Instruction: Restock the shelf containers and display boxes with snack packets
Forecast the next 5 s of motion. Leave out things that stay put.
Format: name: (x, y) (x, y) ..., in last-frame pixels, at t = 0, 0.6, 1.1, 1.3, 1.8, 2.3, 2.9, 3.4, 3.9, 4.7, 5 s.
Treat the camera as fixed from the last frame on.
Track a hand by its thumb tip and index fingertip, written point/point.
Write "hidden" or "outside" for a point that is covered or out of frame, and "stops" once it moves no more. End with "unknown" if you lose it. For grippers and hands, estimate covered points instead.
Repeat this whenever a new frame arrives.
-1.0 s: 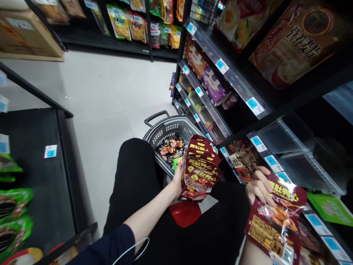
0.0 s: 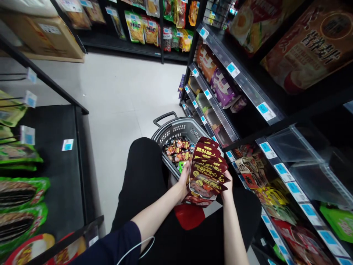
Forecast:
maroon duck heart packet: (206, 183) (222, 182) (282, 213) (283, 214) (285, 217) (235, 177) hidden hidden hidden hidden hidden
maroon duck heart packet: hidden hidden (205, 178) (205, 179) (205, 178) (205, 178) (208, 179) (233, 177) (287, 221) hidden hidden

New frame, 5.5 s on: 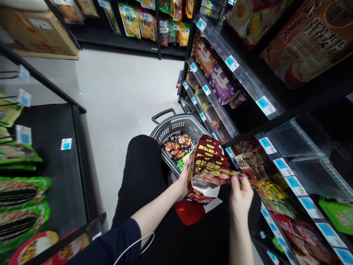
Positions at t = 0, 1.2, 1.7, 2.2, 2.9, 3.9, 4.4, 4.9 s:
maroon duck heart packet: (216, 178) (235, 181) hidden hidden hidden hidden hidden hidden
maroon duck heart packet: hidden (207, 173) (206, 173) (207, 175) (214, 185) (251, 190) hidden hidden
right hand: (234, 175)/(230, 174) (244, 176)/(245, 178) (221, 165)/(221, 164) unknown

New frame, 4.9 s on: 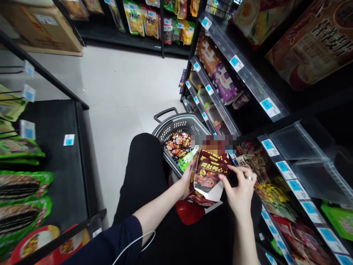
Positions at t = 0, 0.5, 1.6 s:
maroon duck heart packet: (210, 174) (238, 179) (279, 208)
right hand: (222, 175)/(227, 170) (261, 181)/(260, 182) (265, 179)/(254, 181)

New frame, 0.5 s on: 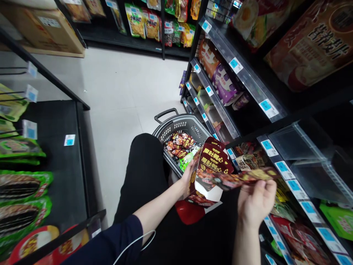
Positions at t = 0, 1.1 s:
maroon duck heart packet: (237, 178) (276, 206)

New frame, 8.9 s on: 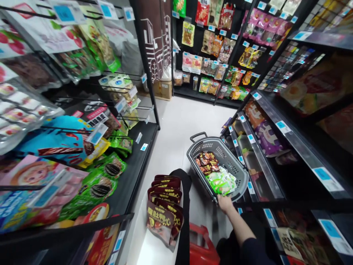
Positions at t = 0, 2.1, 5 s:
gray shopping basket: (217, 170) (223, 161) (203, 171)
right hand: (217, 198)/(219, 195) (228, 194)/(228, 183) (254, 212)/(258, 194)

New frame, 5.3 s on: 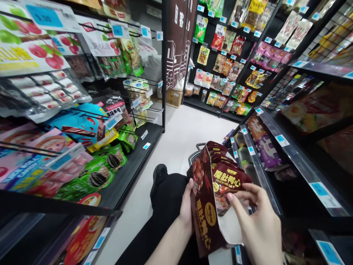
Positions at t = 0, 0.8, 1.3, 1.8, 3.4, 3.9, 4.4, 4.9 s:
maroon duck heart packet: (227, 188) (325, 228) (235, 198) hidden hidden hidden hidden hidden
maroon duck heart packet: hidden (225, 187) hidden hidden (246, 207) hidden hidden hidden
maroon duck heart packet: hidden hidden hidden hidden (218, 182) (219, 182) (220, 181) (239, 200)
right hand: (231, 193)/(242, 188) (297, 197)/(306, 206) (246, 195)/(248, 196) (234, 181)/(232, 180) (252, 198)/(251, 199) (229, 180)/(227, 185) (243, 184)/(248, 173) (245, 196)/(241, 200)

